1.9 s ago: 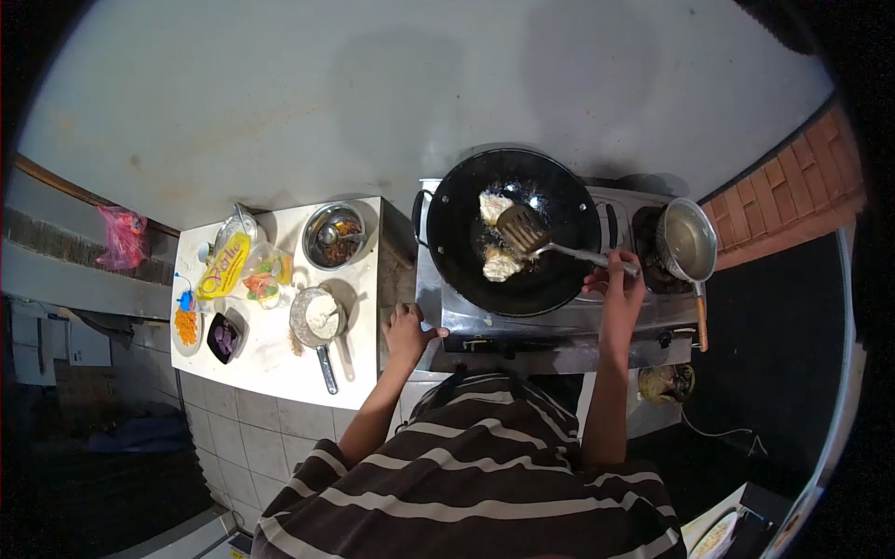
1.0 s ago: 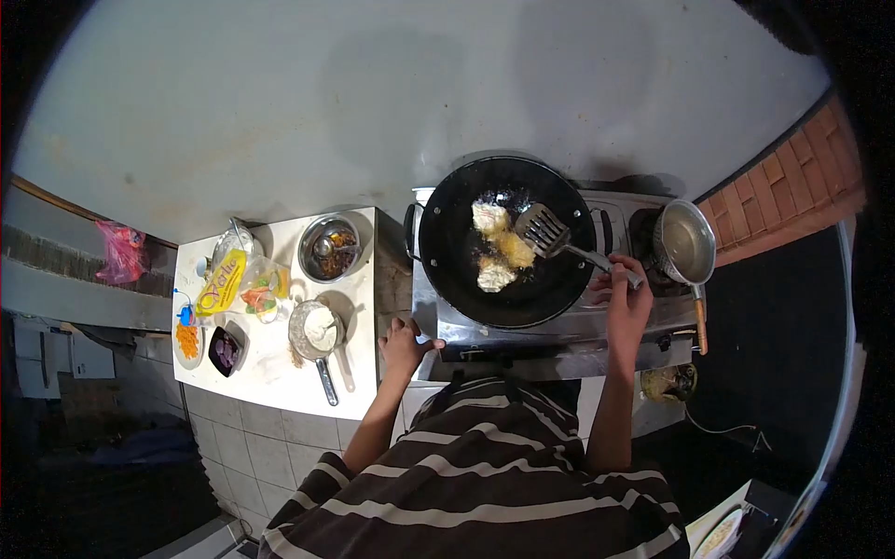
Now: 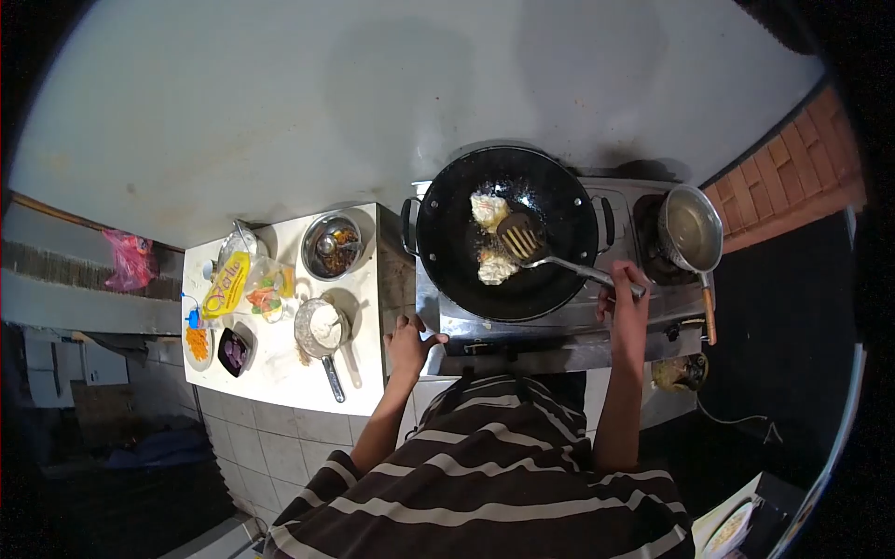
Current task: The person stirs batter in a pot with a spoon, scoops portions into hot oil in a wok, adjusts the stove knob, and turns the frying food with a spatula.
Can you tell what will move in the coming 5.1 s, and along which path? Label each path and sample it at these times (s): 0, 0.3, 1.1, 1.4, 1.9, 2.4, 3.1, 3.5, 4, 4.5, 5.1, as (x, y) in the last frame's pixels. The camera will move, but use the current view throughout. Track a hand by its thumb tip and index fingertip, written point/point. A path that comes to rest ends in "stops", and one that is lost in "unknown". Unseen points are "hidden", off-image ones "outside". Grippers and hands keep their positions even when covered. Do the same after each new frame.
slotted metal spatula: (551, 259) (545, 269) (538, 271) (529, 303) (555, 310) (552, 273) (598, 234) (588, 225) (571, 209) (573, 209) (585, 221)
left hand: (447, 340)/(421, 330) (447, 341)/(421, 329) (442, 357)/(422, 365) (470, 395)/(456, 397) (474, 412)/(464, 415) (448, 398)/(442, 395) (451, 335)/(440, 338) stops
right hand: (618, 265)/(610, 271) (610, 271)/(603, 279) (615, 274)/(604, 281) (638, 298)/(631, 297) (633, 299)/(618, 303) (622, 291)/(595, 278) (644, 252)/(625, 241) (620, 243)/(608, 236) (602, 231)/(595, 233) (603, 229)/(598, 231) (607, 234)/(606, 235)

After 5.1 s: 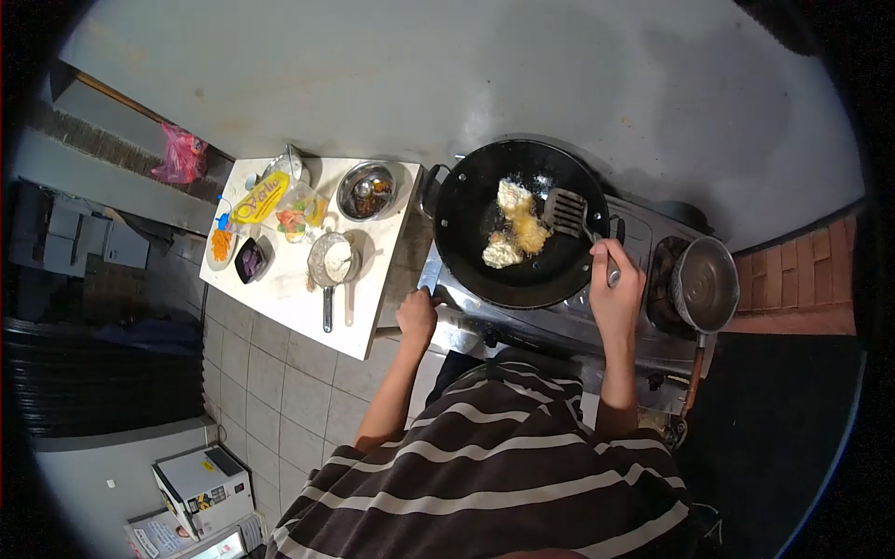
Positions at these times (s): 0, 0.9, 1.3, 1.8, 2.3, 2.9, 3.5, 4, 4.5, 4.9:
slotted metal spatula: (585, 228) (581, 218) (564, 228) (547, 241) (531, 246) (572, 246) (557, 249) (565, 236) (544, 231) (540, 232)
right hand: (602, 247)/(601, 248) (594, 241)/(594, 240) (570, 268)/(566, 257) (567, 298)/(555, 285) (559, 309)/(543, 297) (580, 293)/(575, 277) (573, 271)/(577, 267) (577, 257)/(586, 252) (544, 239)/(562, 234) (539, 238)/(556, 230)

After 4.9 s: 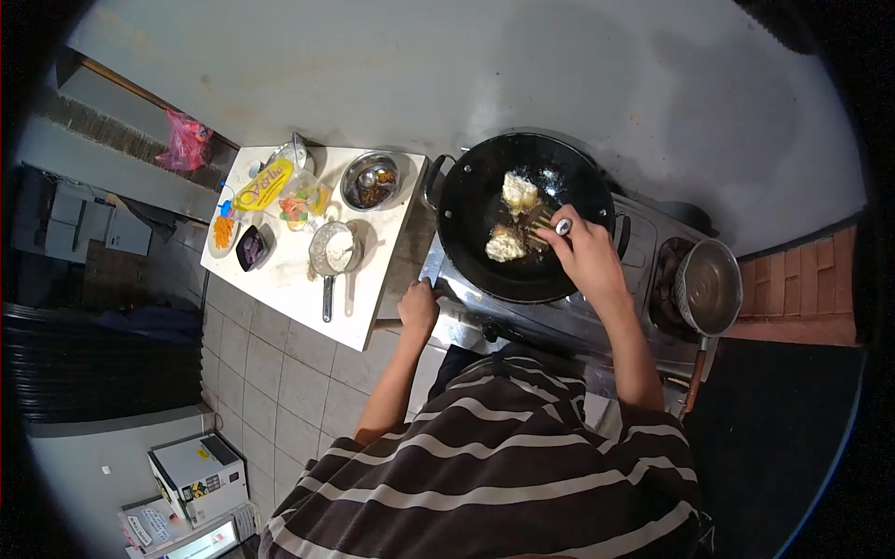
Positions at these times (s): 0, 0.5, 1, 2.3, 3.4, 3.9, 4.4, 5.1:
slotted metal spatula: (545, 225) (561, 234) (557, 217) (549, 209) (552, 221) (565, 221) (557, 222) (561, 228)
right hand: (544, 231)/(561, 224) (562, 233)/(579, 225) (560, 210)/(575, 209) (548, 198)/(565, 192) (551, 204)/(569, 192) (573, 210)/(586, 203) (567, 210)/(581, 218) (570, 214)/(584, 221)

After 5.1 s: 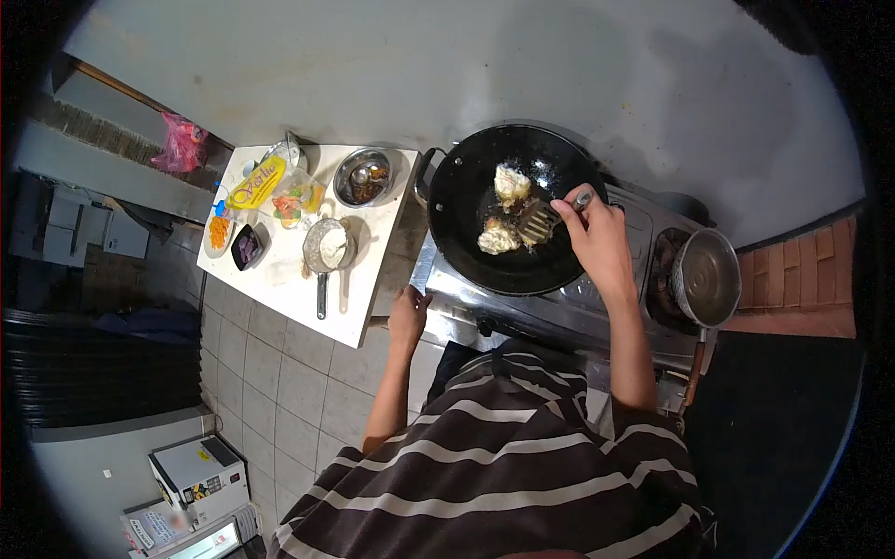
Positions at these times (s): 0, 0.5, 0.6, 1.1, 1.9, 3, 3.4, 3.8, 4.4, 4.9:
slotted metal spatula: (551, 217) (550, 214) (549, 213) (548, 211) (526, 208) (540, 209) (538, 210) (535, 207) (528, 207) (545, 217)
right hand: (560, 202)/(575, 209) (560, 201)/(576, 207) (561, 201)/(575, 208) (555, 195)/(571, 203) (541, 187)/(557, 200) (540, 197)/(559, 187) (537, 198)/(557, 192) (543, 189)/(559, 197) (551, 180)/(560, 191) (572, 201)/(577, 210)

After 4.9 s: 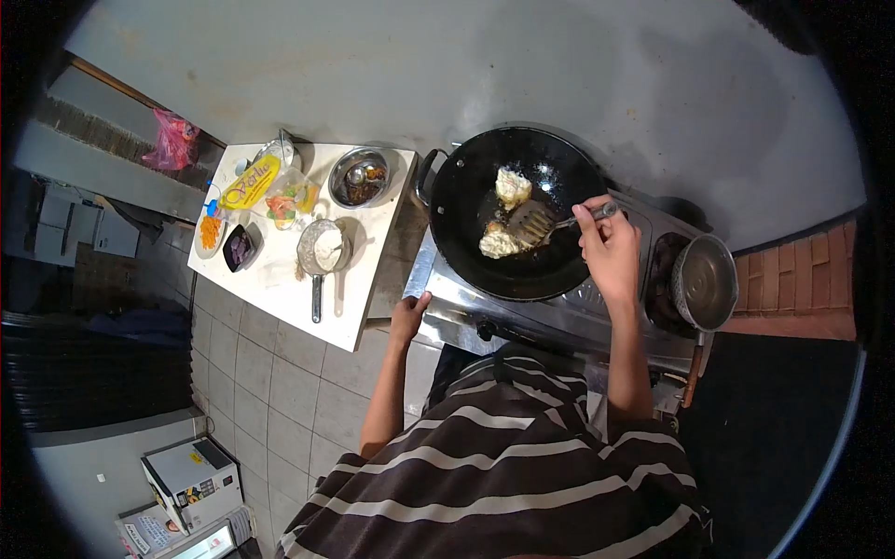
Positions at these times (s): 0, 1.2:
right hand: (581, 208)/(586, 217) (590, 261)/(581, 255)

